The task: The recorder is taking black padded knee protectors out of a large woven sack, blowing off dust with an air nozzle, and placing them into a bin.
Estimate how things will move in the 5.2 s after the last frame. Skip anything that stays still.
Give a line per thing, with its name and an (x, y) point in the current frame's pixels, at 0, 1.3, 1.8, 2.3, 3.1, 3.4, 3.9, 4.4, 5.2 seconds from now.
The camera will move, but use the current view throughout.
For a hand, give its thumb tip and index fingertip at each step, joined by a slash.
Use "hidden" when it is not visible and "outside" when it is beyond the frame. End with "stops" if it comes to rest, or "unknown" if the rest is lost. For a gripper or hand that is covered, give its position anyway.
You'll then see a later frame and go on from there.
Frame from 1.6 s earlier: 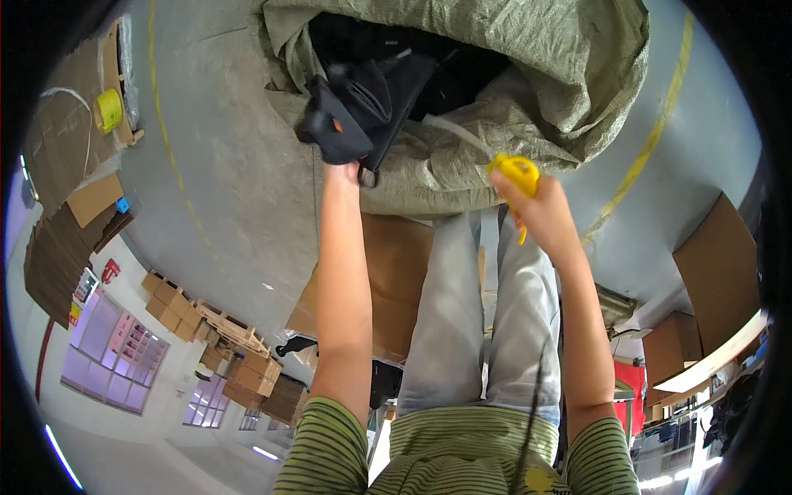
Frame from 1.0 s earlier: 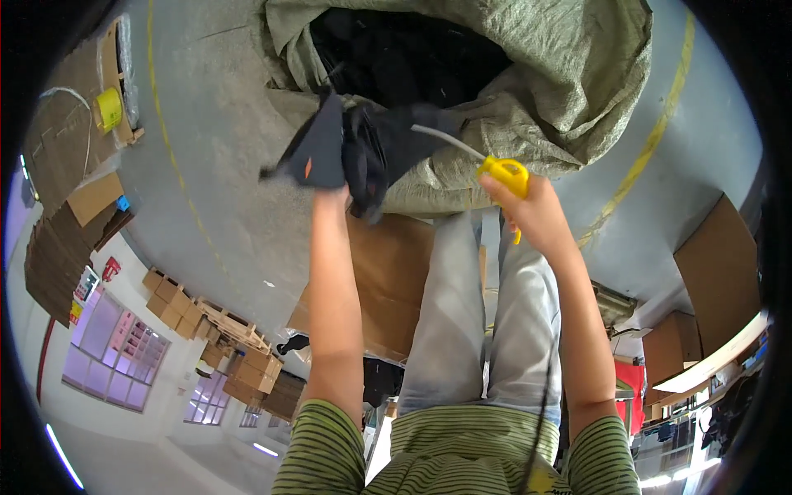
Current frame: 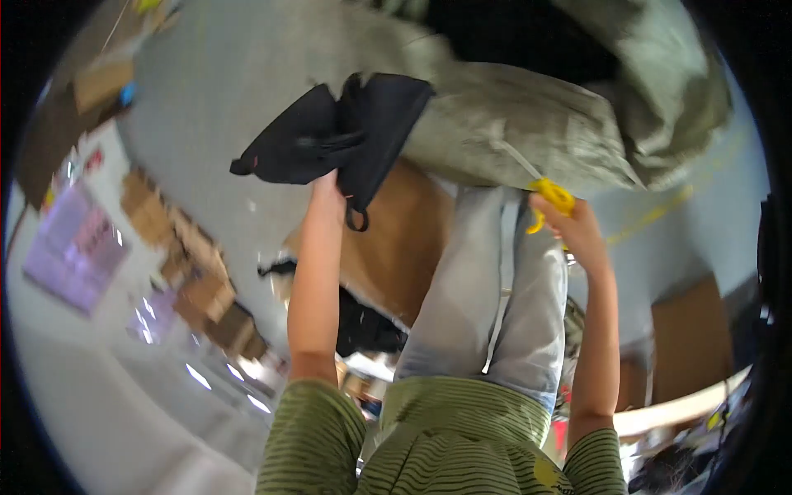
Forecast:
yellow air blow gun: (551, 197) (497, 183) (591, 246) (568, 249) (530, 178) (525, 166) (538, 185) (545, 183) (510, 226)
black padded knee protectors: (340, 136) (334, 300) hidden hidden hidden hidden hidden hidden hidden
black padded knee protectors: hidden hidden hidden (501, 32) (412, 59) (409, 96) (397, 109) (421, 129) (283, 329)
left hand: (333, 137)/(346, 134) (338, 313)/(323, 314) (494, 50)/(519, 12) (499, 45)/(524, 21) (362, 57)/(371, 63) (361, 88)/(396, 86) (396, 119)/(397, 108) (402, 155)/(424, 143) (297, 350)/(303, 339)
right hand: (535, 202)/(543, 218) (483, 189)/(499, 201) (577, 237)/(567, 244) (557, 244)/(551, 251) (519, 180)/(532, 197) (503, 178)/(523, 195) (508, 199)/(526, 222) (517, 195)/(533, 211) (493, 235)/(505, 250)

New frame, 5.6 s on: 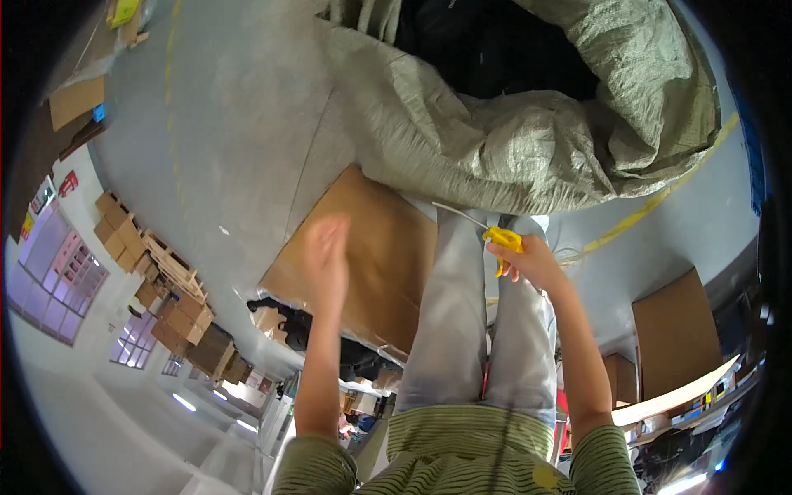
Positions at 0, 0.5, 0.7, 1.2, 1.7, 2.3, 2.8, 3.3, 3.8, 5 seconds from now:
yellow air blow gun: (502, 241) (509, 236) (504, 228) (528, 170) (502, 208) (535, 229) (488, 225) (524, 231) (523, 226) (524, 216)
black padded knee protectors: hidden (405, 10) (391, 4) (403, 77) (316, 134) (292, 295) (316, 339) hidden hidden hidden
black padded knee protectors: hidden hidden hidden hidden hidden hidden hidden hidden (424, 39) (374, 156)
left hand: (331, 237)/(323, 228) (423, 21)/(398, 17) (408, 24)/(391, 20) (379, 60)/(369, 63) (331, 119)/(343, 117) (281, 313)/(295, 295) (299, 364)/(297, 368) (440, 74)/(462, 52) (423, 71)/(431, 63) (400, 154)/(397, 178)
right hand: (487, 249)/(501, 264) (496, 233)/(496, 241) (490, 227)/(494, 231) (496, 185)/(502, 199) (493, 195)/(501, 215) (521, 234)/(520, 244) (467, 244)/(478, 248) (510, 232)/(509, 241) (509, 222)/(509, 226) (515, 219)/(520, 237)

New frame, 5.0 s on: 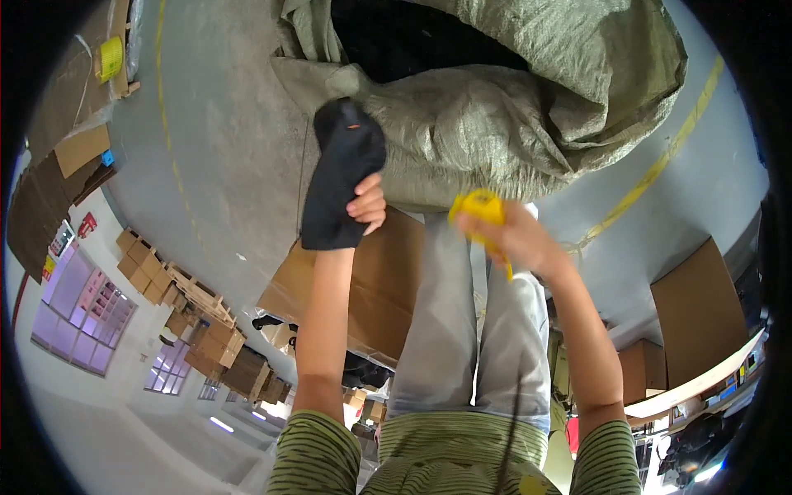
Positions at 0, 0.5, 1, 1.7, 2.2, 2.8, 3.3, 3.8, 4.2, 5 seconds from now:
yellow air blow gun: (480, 209) (484, 211) (462, 215) (516, 215) (509, 219) (508, 211) (488, 190) (441, 236) (451, 242) (405, 277)
black padded knee protectors: (342, 173) (349, 248) (301, 365) hidden hidden hidden hidden hidden hidden hidden
black padded knee protectors: hidden hidden hidden hidden hidden (392, 80) (349, 140) (329, 207) (330, 230) (324, 241)
left hand: (357, 169)/(355, 192) (333, 244)/(316, 233) (289, 386)/(277, 387) (441, 33)/(409, 4) (483, 28)/(474, 25) (354, 66)/(355, 60) (297, 133)/(305, 123) (309, 211)/(321, 196) (325, 234)/(327, 218) (295, 240)/(304, 234)
right hand: (465, 214)/(484, 232) (472, 224)/(491, 234) (450, 225)/(463, 234) (489, 215)/(489, 222) (493, 217)/(495, 221) (486, 210)/(494, 216) (466, 197)/(486, 219) (413, 260)/(436, 255) (427, 263)/(449, 268) (389, 287)/(417, 292)

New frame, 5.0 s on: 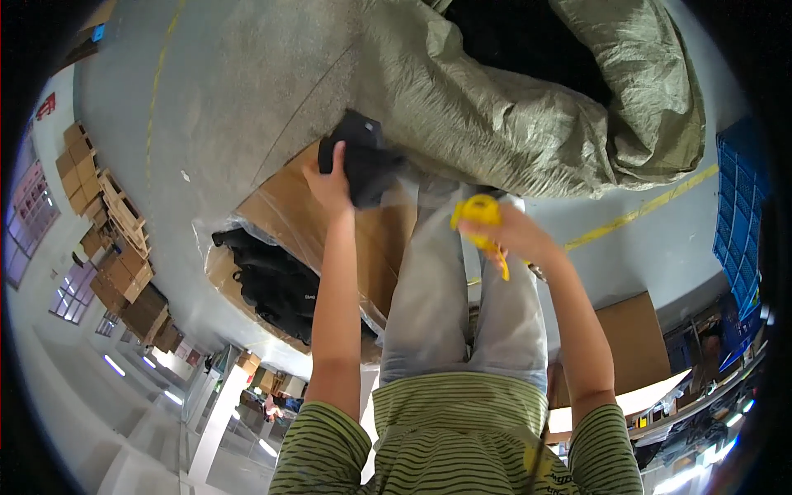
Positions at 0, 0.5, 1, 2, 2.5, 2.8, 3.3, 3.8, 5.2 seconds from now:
yellow air blow gun: (478, 215) (490, 200) (548, 216) (557, 223) (530, 189) (539, 183) (533, 201) (532, 214) (565, 200)
black padded knee protectors: (361, 158) (263, 306) hidden hidden hidden hidden hidden hidden hidden
black padded knee protectors: hidden hidden hidden (535, 43) (419, 84) (373, 134) (256, 299) hidden hidden
left hand: (331, 144)/(340, 142) (233, 302)/(229, 304) (495, 89)/(496, 89) (549, 43)/(536, 37) (407, 26)/(417, 38) (363, 89)/(411, 117) (241, 291)/(244, 288) (474, 85)/(470, 77) (514, 27)/(499, 7)
right hand: (465, 218)/(477, 235) (479, 204)/(478, 218) (533, 213)/(531, 234) (551, 212)/(538, 224) (531, 181)/(522, 195) (518, 190)/(515, 205) (527, 196)/(512, 211) (517, 213)/(511, 223) (559, 192)/(546, 205)

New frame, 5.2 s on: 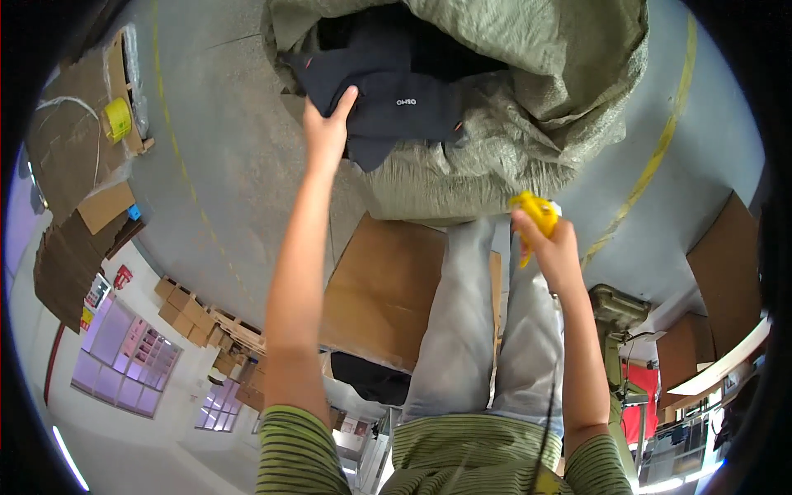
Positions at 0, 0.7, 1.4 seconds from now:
yellow air blow gun: (536, 213) (507, 188) (500, 197)
black padded knee protectors: (377, 99) (406, 138) (366, 164)
left hand: (360, 91)/(342, 77) (353, 153)/(383, 154) (362, 154)/(372, 117)
right hand: (518, 214)/(521, 230) (490, 202)/(519, 204) (480, 221)/(502, 220)

